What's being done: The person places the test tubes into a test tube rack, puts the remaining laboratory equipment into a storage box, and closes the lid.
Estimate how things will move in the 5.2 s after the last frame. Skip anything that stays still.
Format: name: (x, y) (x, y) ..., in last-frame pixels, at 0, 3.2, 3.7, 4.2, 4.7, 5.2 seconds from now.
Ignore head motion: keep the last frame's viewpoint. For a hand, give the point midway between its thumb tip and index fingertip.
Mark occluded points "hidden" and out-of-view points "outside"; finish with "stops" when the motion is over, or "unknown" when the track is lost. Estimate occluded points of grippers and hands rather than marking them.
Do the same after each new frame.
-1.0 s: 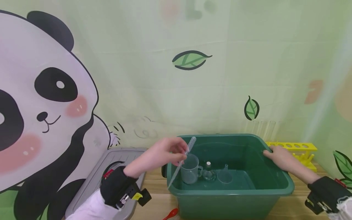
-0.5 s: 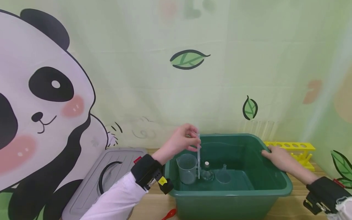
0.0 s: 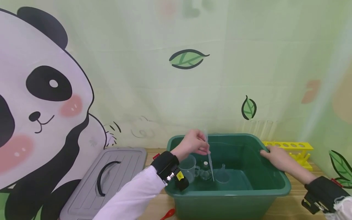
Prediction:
clear plastic pipette: (210, 157) hidden hidden hidden (233, 184) (233, 184)

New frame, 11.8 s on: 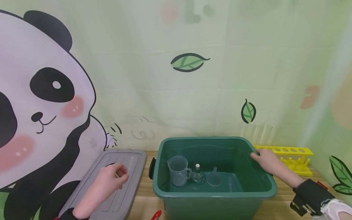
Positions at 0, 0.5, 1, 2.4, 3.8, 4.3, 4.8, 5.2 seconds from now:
clear glass stirring rod: (124, 177) (133, 156) (157, 145) (226, 166) hidden hidden hidden hidden
left hand: (129, 171) (138, 149) (160, 134) (220, 156) (220, 182) (222, 181) (224, 175) (227, 182)

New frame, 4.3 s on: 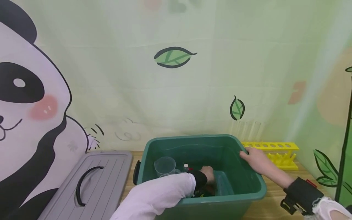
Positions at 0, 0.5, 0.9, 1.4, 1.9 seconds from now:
left hand: (212, 180) (213, 175) (216, 181) (215, 180) (211, 158)

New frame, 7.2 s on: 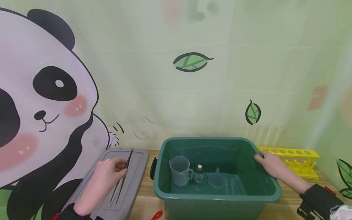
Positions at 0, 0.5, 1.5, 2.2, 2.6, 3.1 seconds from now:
metal tweezers: (123, 175) (145, 148) (209, 153) (230, 165) (233, 173) (235, 182)
left hand: (130, 162) (149, 138) (204, 140) (225, 156) (230, 163) (233, 171)

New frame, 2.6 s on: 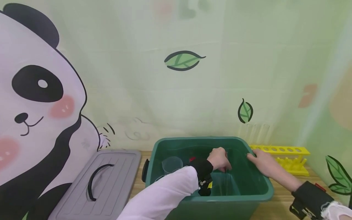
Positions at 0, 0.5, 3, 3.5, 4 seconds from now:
metal tweezers: (227, 173) (228, 181) hidden hidden (221, 188)
left hand: (223, 162) (227, 170) unknown

